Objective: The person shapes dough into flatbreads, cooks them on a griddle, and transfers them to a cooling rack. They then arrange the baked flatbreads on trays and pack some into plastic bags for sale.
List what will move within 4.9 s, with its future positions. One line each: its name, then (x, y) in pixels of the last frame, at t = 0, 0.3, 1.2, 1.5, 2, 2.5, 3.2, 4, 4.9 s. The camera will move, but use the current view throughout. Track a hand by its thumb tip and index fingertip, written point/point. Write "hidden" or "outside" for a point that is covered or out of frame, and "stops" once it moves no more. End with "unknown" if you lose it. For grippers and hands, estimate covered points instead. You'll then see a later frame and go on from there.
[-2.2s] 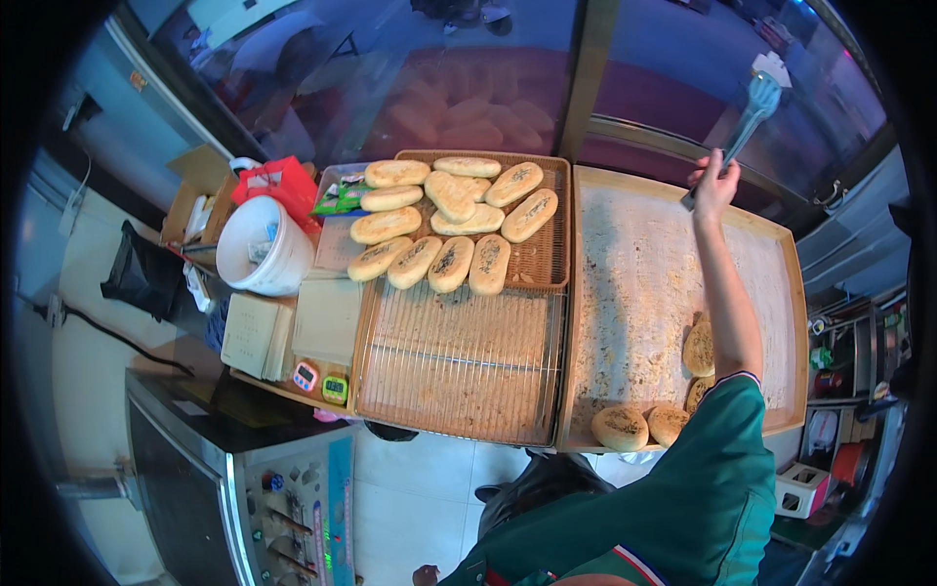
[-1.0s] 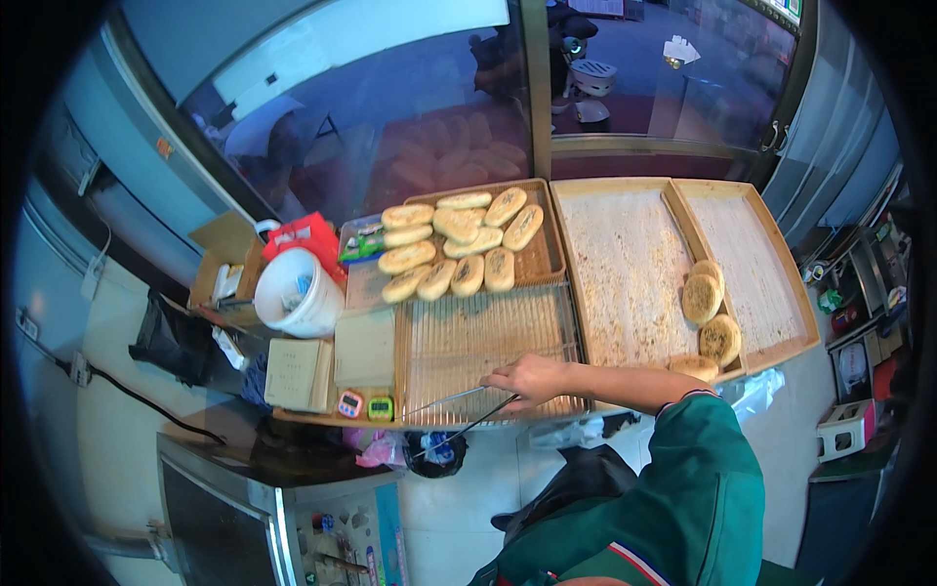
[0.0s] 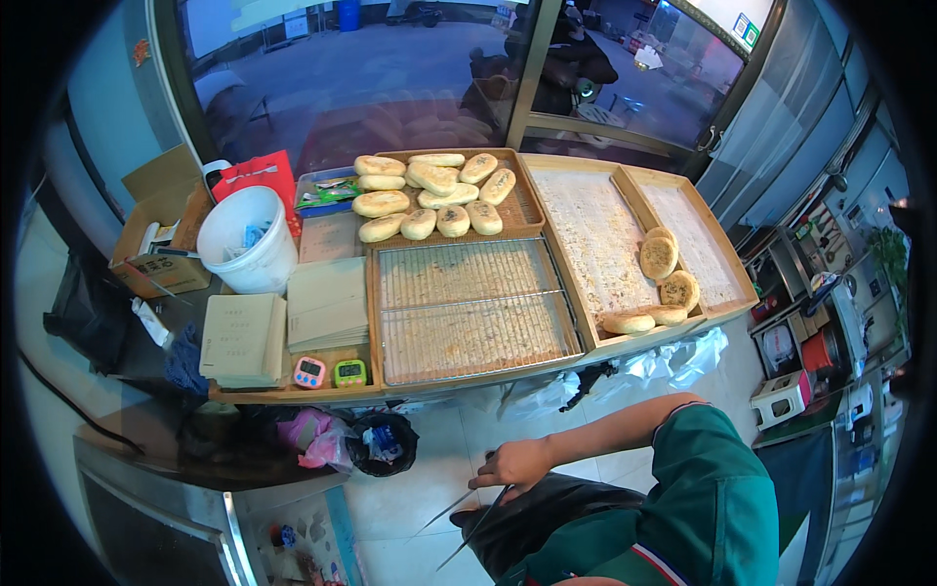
metal tongs: (468, 513) (501, 524) (422, 553) (403, 565) (547, 336) (644, 268) (419, 554) (374, 558) (586, 347)
wire oven rack with wooden handle: (325, 574) outside (392, 581) (416, 581) (390, 583) (386, 583) (415, 573) outside outside
round flatbread: hidden hidden (367, 585) outside (502, 314) (579, 261) stops
round seeded flatbread: hidden hidden hidden hidden hidden hidden outside (329, 577) (504, 265)
left hand: (305, 568)/(313, 568) (325, 581)/(328, 577) (485, 552)/(496, 554) (500, 551)/(513, 555) (488, 563)/(503, 569) (473, 569)/(490, 574) (531, 523)/(542, 527) (465, 558)/(476, 563) outside
right hand: (503, 503)/(471, 484) (523, 512)/(492, 498) (436, 540)/(442, 540) (424, 557)/(422, 558) (589, 368)/(568, 353) (659, 291)/(656, 289) (436, 544)/(443, 542) (400, 546)/(391, 544) (594, 359)/(585, 370)

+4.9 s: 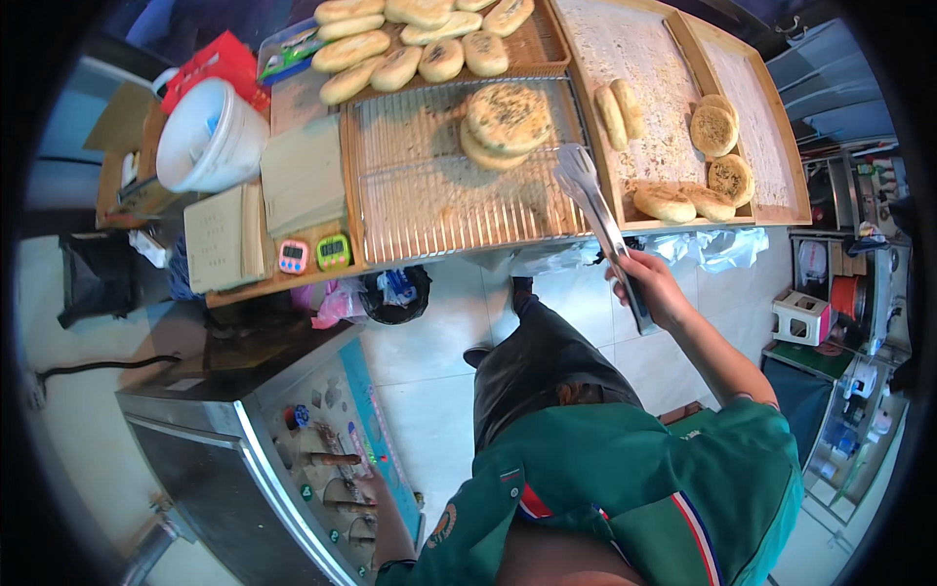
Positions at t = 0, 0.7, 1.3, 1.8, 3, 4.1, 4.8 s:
metal tongs: (606, 231) (658, 134) (752, 92) (532, 189) (664, 147) (631, 230) (549, 110)
round flatbread: (630, 108) (630, 108) (630, 108) (630, 108) (622, 117) (607, 170) (621, 149)
round seeded flatbread: (508, 116) (631, 74) (695, 58) stops
round seeded flatbread: (490, 148) (490, 148) (490, 148) (485, 138) (586, 50) stops
left hand: (362, 457)/(362, 463) (401, 219)/(366, 194) (402, 228)/(367, 195) (394, 224)/(366, 182) (390, 216)/(360, 182) (386, 222)/(363, 183) (365, 226)/(330, 210)
right hand: (613, 251)/(600, 258) (682, 165)/(669, 168) (753, 116)/(758, 116) (561, 219)/(549, 220) (680, 188)/(692, 171) (654, 237)/(621, 236) (581, 157)/(557, 148)

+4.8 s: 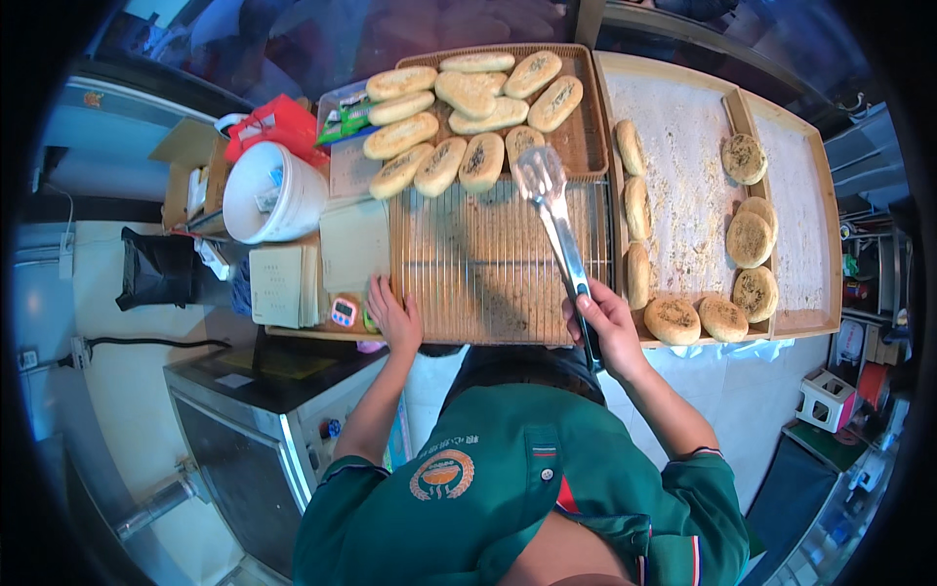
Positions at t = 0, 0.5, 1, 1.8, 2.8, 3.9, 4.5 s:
metal tongs: (564, 249) (500, 302) (481, 348) (529, 316) (512, 346) (510, 324) (505, 323)
left hand: (407, 296)/(379, 278) (384, 293)/(358, 281) (384, 294)/(360, 280) (382, 293)/(356, 280) (378, 294)/(361, 282) (374, 293)/(374, 298) (377, 292)/(375, 298)
right hand: (579, 305)/(567, 283) (540, 364)/(543, 307) (536, 387)/(533, 333) (568, 378)/(571, 314) (563, 387)/(567, 332) (555, 371)/(563, 315) (552, 364)/(559, 311)

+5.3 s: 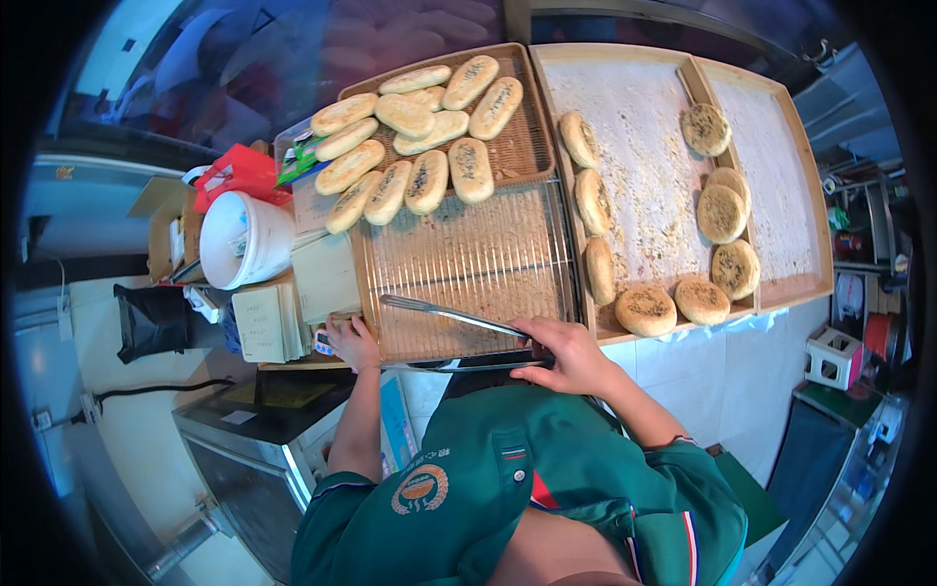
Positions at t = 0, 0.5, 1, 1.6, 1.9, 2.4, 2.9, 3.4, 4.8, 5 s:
metal tongs: (466, 341) (454, 361) (456, 358) (458, 355) (458, 350) (441, 367) (438, 365) (432, 367) (441, 373) (460, 308)
right hand: (518, 379)/(514, 326) (507, 388)/(503, 336) (508, 391)/(505, 338) (511, 387)/(505, 339) (511, 384)/(504, 336) (498, 387)/(485, 340) (496, 385)/(484, 339) (488, 388)/(476, 342) (491, 388)/(480, 340) (500, 357)/(498, 312)

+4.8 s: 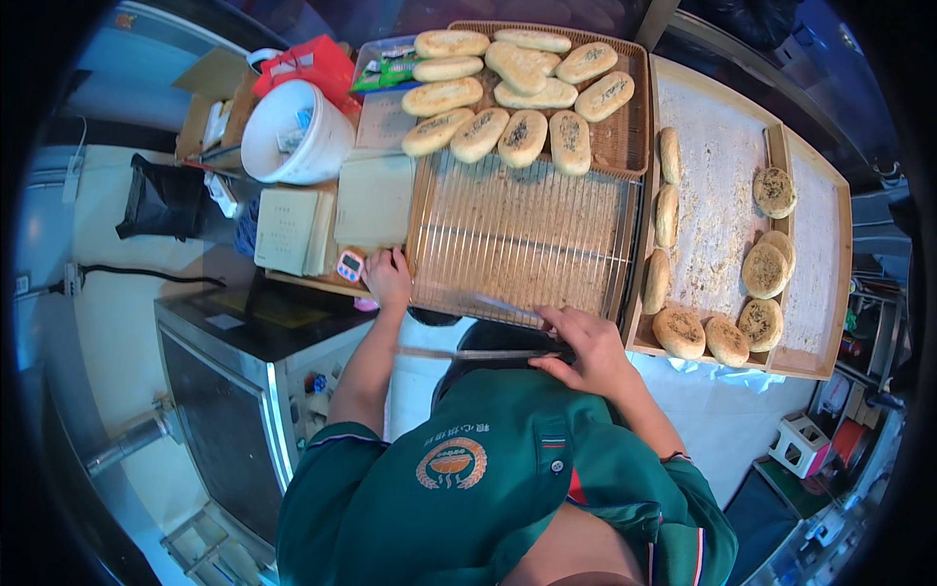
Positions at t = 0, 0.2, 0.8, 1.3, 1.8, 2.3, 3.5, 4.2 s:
metal tongs: (490, 331) (526, 271) (546, 220) (561, 298) (576, 352) (536, 278) (563, 329) (543, 293)
oval seeded flatbread: (523, 138) (523, 138) (526, 140) (522, 239) (520, 232) (514, 208) (534, 256) (511, 225)
brown paper bag: hidden hidden (387, 122) (387, 122) (388, 118) (348, 131) (481, 219) (487, 204)
left hand: (397, 250)/(393, 257) (395, 251)/(390, 257) (403, 261)/(399, 259) (403, 260)/(400, 256) (406, 134)/(395, 123) (350, 145)/(348, 149) (494, 237)/(492, 236) (488, 233)/(480, 235)
right hand: (537, 361)/(543, 308) (552, 332)/(561, 287) (551, 230)/(543, 242) (581, 327)/(577, 317) (591, 377)/(582, 374) (551, 307)/(544, 300) (580, 356)/(572, 345) (566, 329)/(569, 316)

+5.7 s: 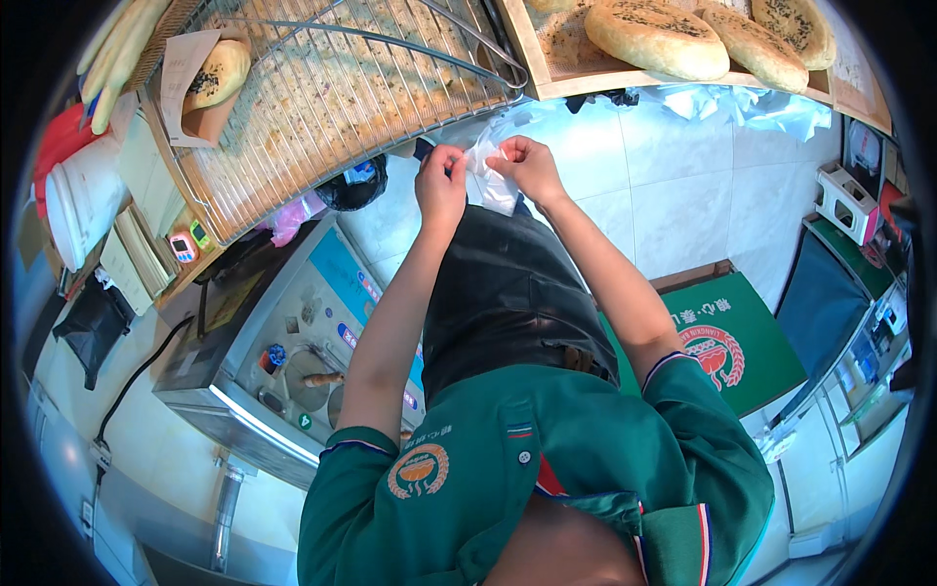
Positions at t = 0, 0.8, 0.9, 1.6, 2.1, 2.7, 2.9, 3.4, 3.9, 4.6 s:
oval seeded flatbread: (214, 73) (214, 73) (214, 73) (214, 73) (226, 116) (243, 160) (242, 174) hidden hidden hidden
brown paper bag: (193, 88) (193, 88) (193, 88) (193, 88) (193, 88) (232, 109) (232, 114) (210, 220) (212, 143) hidden
clear plastic bag: (489, 176) (492, 149) (496, 149) (404, 235) (113, 243) (151, 187) (154, 171) (102, 294) (153, 254) hidden
left hand: (465, 159)/(458, 155) (470, 155)/(464, 147) (473, 159)/(467, 150) (290, 283)/(281, 270) (93, 303)/(94, 300) (211, 178)/(203, 169) (228, 170)/(216, 161) (145, 319)/(133, 297) (172, 364)/(149, 341) unknown
right hand: (491, 161)/(493, 154) (519, 152)/(521, 155) (526, 161)/(526, 163) (523, 149)/(531, 191) (139, 165)/(118, 147) (227, 125)/(240, 71) (223, 151)/(244, 104) (161, 189)/(166, 200) (175, 175)/(187, 180) unknown

